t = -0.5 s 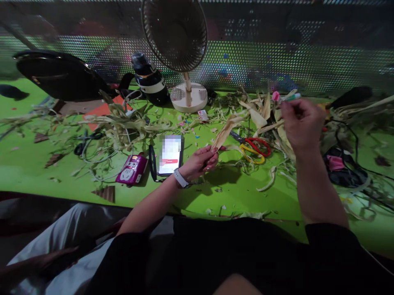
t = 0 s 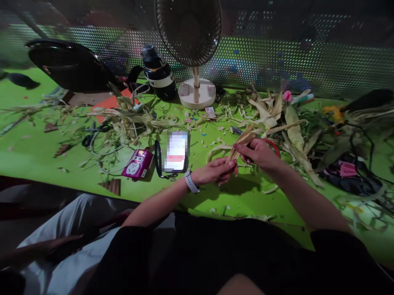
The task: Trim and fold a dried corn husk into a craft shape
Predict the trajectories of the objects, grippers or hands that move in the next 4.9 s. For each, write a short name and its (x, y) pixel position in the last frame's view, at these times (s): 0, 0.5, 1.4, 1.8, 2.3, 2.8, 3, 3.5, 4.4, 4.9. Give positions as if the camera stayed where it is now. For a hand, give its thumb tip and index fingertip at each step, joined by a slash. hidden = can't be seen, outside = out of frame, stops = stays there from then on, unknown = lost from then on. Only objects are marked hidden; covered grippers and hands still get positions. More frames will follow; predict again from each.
dried corn husk bunch: (241, 143) (247, 137) (224, 120) (231, 154) (232, 153) (232, 154) (233, 150) (235, 131) (213, 101) (187, 93)
narrow curved corn husk strip: (214, 150) (214, 150) (214, 150) (214, 150) (214, 150) (214, 150) (214, 150) (214, 150) (214, 150) (206, 155)
left hand: (236, 161)/(236, 173) (233, 156)/(234, 159) (216, 136)/(215, 139) (229, 156)/(231, 157) (228, 154)/(232, 155) (231, 162)/(231, 159) (231, 159)/(232, 159) (224, 148)/(225, 145) (211, 131)/(214, 134) (192, 122)/(197, 120)
right hand: (235, 147)/(240, 154) (241, 135)/(244, 145) (243, 138)/(240, 136) (236, 152)/(233, 150) (237, 151)/(235, 148) (235, 153)/(234, 152) (239, 149)/(237, 147) (287, 110)/(286, 109) (277, 110)/(267, 113) (218, 144)/(216, 146)

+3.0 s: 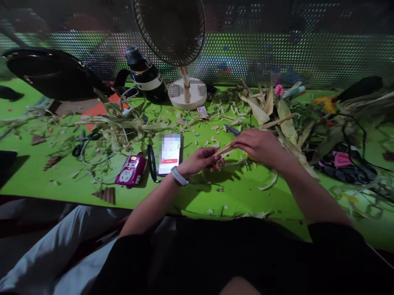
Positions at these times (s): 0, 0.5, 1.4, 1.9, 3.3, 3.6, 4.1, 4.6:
dried corn husk bunch: (227, 149) (227, 130) (201, 101) (174, 94) (215, 129) (218, 127) (229, 130) (234, 125)
narrow curved corn husk strip: (208, 149) (208, 149) (208, 149) (203, 155) (224, 147) (225, 146) hidden hidden
left hand: (225, 159)/(226, 158) (217, 148)/(219, 145) (201, 132)/(205, 135) (183, 124)/(188, 121) (213, 143)/(217, 142) (217, 148)/(219, 143) (222, 150)/(222, 152) (215, 149)/(210, 152)
right hand: (233, 148)/(231, 145) (278, 105)/(278, 104) (267, 105)/(258, 109) (212, 144)/(210, 146) (214, 142)/(218, 140) (214, 143)/(218, 136) (223, 126)/(221, 130) (233, 128)/(229, 121)

